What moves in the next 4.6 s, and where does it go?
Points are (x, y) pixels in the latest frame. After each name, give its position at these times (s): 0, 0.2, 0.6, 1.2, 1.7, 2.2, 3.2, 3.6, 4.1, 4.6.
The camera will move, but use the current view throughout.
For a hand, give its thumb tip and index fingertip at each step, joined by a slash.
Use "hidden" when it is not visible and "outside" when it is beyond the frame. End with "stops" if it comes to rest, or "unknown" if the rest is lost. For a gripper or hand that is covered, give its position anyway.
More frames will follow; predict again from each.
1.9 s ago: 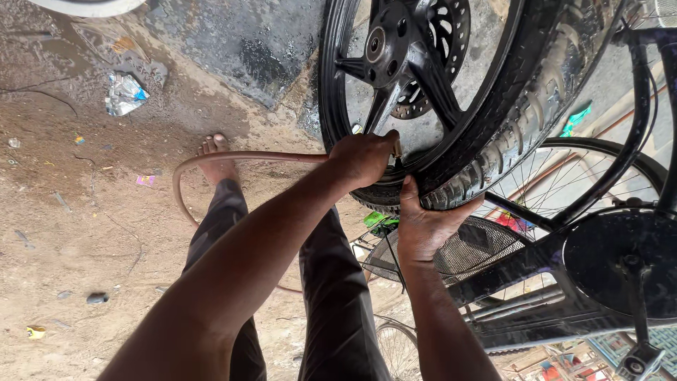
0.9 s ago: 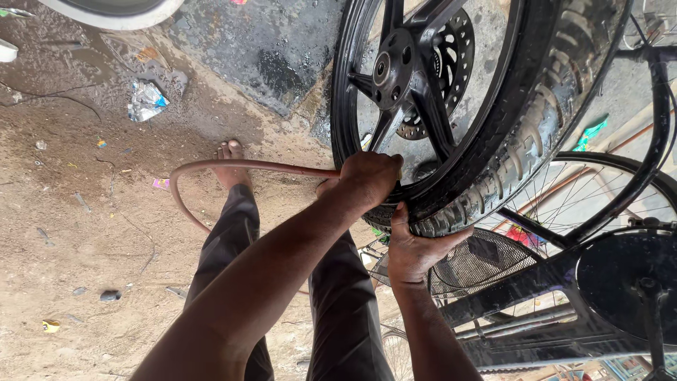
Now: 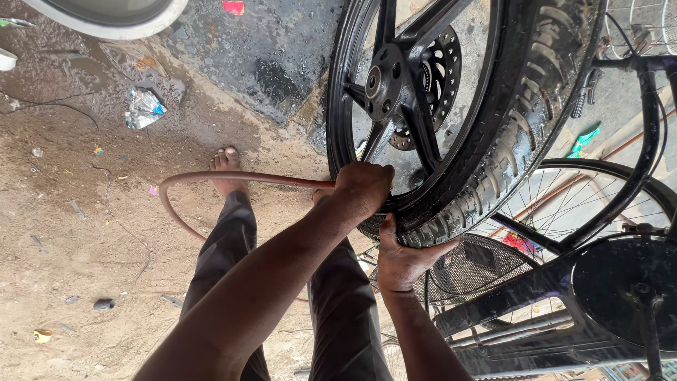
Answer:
black motorcycle wheel with tire: (418, 87) (417, 86) (415, 84) (419, 99) (351, 87) (362, 73) (348, 77) (347, 76) (356, 74) (360, 75)
reddish air hose with brass nozzle: (190, 176) (188, 177) (186, 176) (73, 226) (132, 222) (187, 106) (174, 92) (178, 97) (248, 87) (184, 94)
left hand: (381, 189)/(378, 181) (379, 191)/(378, 179) (378, 190)/(378, 177) (248, 210)/(249, 198) (245, 225)/(249, 209) (279, 116)/(259, 57) (269, 114)/(245, 52) (271, 117)/(250, 56) (249, 101)/(246, 56) (285, 110)/(302, 104)
right hand: (388, 219)/(456, 230) (386, 220)/(458, 239) (384, 219)/(457, 229) (448, 202)/(466, 199) (337, 168)/(321, 162) (397, 142)/(403, 148) (411, 100)/(434, 99) (404, 110)/(424, 117) (296, 171)/(323, 135) (292, 171)/(320, 139)

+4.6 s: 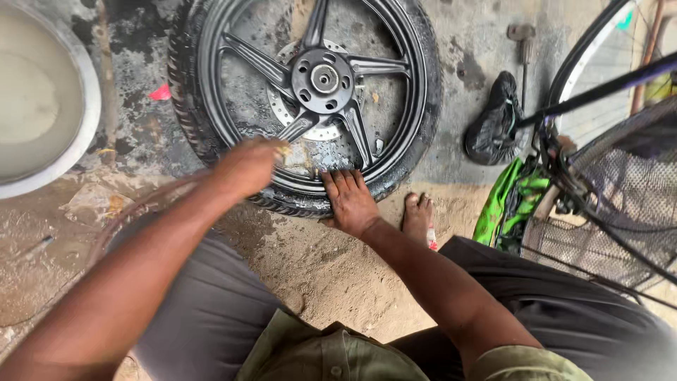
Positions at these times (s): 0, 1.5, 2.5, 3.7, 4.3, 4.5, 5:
black motorcycle wheel with tire: (319, 80) (304, 82) stops
reddish air hose with brass nozzle: (143, 201) (141, 178) (126, 191) (120, 197) stops
left hand: (264, 160)/(278, 145) (300, 173)/(306, 165) (299, 182)/(301, 167) (295, 185)/(299, 167) (294, 187)/(298, 169) (289, 190)/(296, 168) (285, 193)/(295, 168)

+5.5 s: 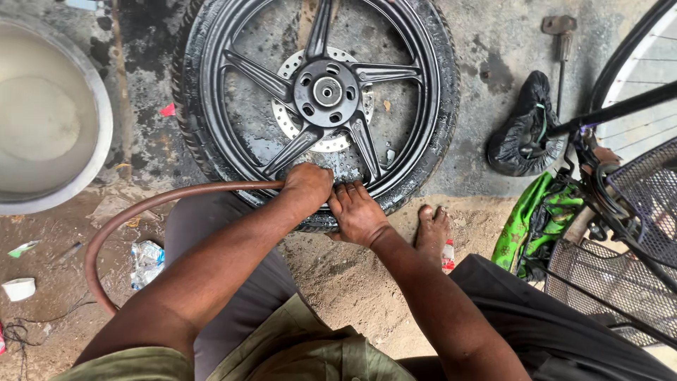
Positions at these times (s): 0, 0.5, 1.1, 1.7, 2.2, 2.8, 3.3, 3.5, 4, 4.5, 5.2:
black motorcycle wheel with tire: (325, 92) (323, 89) (338, 90) (329, 84) (330, 81) (324, 85) (325, 84) (327, 83) (333, 80) (333, 76) (330, 81)
reddish air hose with brass nozzle: (143, 206) (154, 172) (74, 210) (80, 205) (163, 186) (176, 185) (176, 192) (177, 188) (178, 181) (189, 176) (202, 182)
left hand: (315, 190)/(316, 177) (303, 171)/(306, 160) (225, 159)/(175, 110) (222, 159)/(179, 121) (312, 170)/(324, 158) (322, 172)/(322, 169) (322, 178)/(321, 168) (321, 176)/(321, 168) (316, 167)/(320, 161) (331, 171)/(339, 164) (339, 169)/(344, 159)
right hand: (329, 237)/(334, 187) (325, 236)/(331, 185) (443, 139)/(463, 137) (441, 128)/(468, 127) (322, 233)/(341, 178) (318, 231)/(337, 184) (318, 230)/(338, 187) (320, 229)/(340, 184) (338, 219)/(345, 183) (385, 195)/(414, 191) (381, 181)/(384, 179)

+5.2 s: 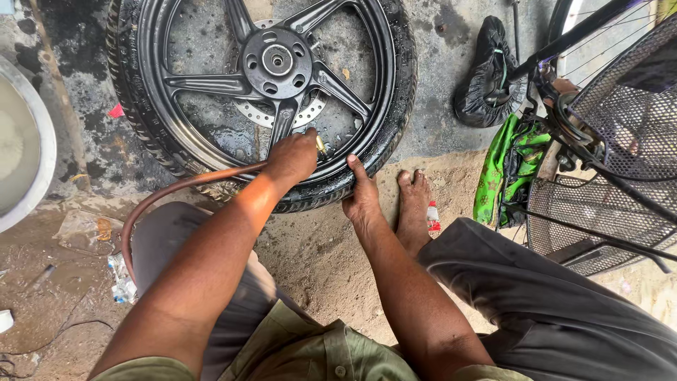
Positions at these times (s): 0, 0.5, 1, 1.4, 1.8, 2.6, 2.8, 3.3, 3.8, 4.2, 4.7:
reddish air hose with brass nozzle: (164, 192) (167, 196) (165, 194) (162, 198) (156, 206) (143, 216) (141, 219) (118, 205) (5, 273) (19, 276) (35, 279)
left hand: (306, 152)/(309, 141) (311, 146)/(311, 142) (309, 153)/(310, 144) (310, 153)/(310, 143) (312, 151)/(311, 146) (311, 156)/(310, 152) (313, 156)/(311, 155) (280, 145)/(282, 134) (190, 183)/(122, 155) (185, 179)/(116, 147) (178, 173)/(116, 146)
right hand: (350, 156)/(355, 154) (349, 156)/(361, 155) (345, 158)/(366, 170) (349, 156)/(360, 153) (346, 156)/(353, 156) (344, 158)/(347, 155) (344, 158)/(346, 154) (383, 151)/(390, 158) (409, 57)/(408, 66) (405, 65)/(395, 79) (402, 74)/(419, 83)

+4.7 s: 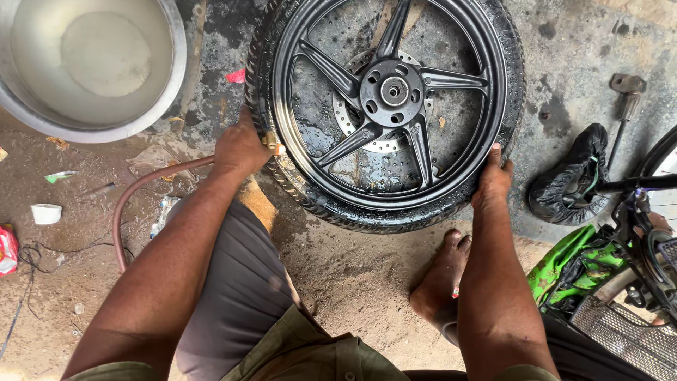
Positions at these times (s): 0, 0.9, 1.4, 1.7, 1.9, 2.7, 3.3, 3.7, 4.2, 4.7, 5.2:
black motorcycle wheel with tire: (392, 92) (394, 86) (402, 77) (408, 79) (395, 81) (408, 77) (406, 74) (407, 73) (406, 75) (406, 73) (416, 78)
reddish air hose with brass nozzle: (137, 184) (151, 182) (170, 174) (180, 162) (193, 162) (243, 156) (246, 155) (242, 154) (234, 156) (238, 150) (245, 150)
left hand: (277, 149)/(242, 106) (292, 167)/(242, 113) (303, 166)/(251, 110) (300, 153)/(289, 110) (320, 148)/(330, 127) (381, 160)/(379, 157) (382, 163)/(381, 159) (381, 165)/(380, 163) (377, 164)/(378, 162) (379, 160)/(378, 158) (382, 157)/(385, 151)
right hand: (500, 144)/(509, 159) (489, 143)/(502, 158) (475, 151)/(499, 174) (505, 171)/(490, 184) (446, 186)/(437, 205) (403, 183)/(425, 217) (401, 180)/(424, 213) (402, 179)/(423, 211) (405, 181)/(421, 197) (399, 178)/(418, 209) (409, 186)/(430, 208)

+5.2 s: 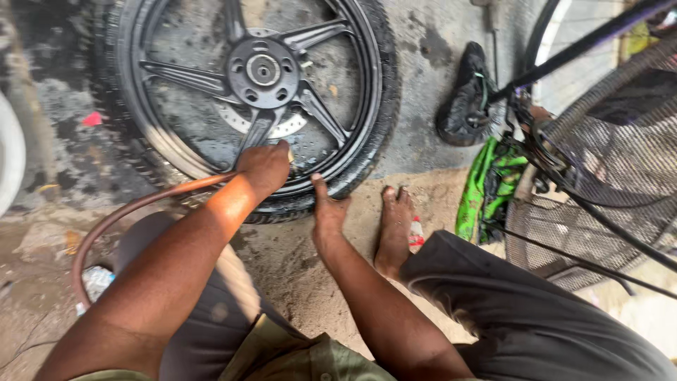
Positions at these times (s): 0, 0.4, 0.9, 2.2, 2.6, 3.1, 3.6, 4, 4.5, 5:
black motorcycle wheel with tire: (262, 71) (222, 87) (191, 84) (249, 22) (337, 63) (307, 93) (246, 81) (248, 86) (246, 85) (244, 78)
reddish air hose with brass nozzle: (118, 214) outside outside outside outside (1, 294) (26, 263) (47, 249) (50, 258) (72, 249)
left hand: (277, 158)/(280, 149) (124, 174)/(115, 155) (33, 235)/(19, 211) (116, 220)/(109, 190) (195, 220)/(167, 177) (184, 223)/(162, 165) (152, 198)/(125, 149) (188, 207)/(127, 150) (193, 209)/(116, 152) (225, 216)/(190, 164)
right hand: (316, 175)/(349, 185) (199, 235)/(201, 173) (139, 233)/(137, 148) outside outside (482, 73)/(467, 78) (380, 79)/(383, 86) (378, 100)/(384, 95) (367, 115)/(379, 114) (353, 142)/(358, 105)

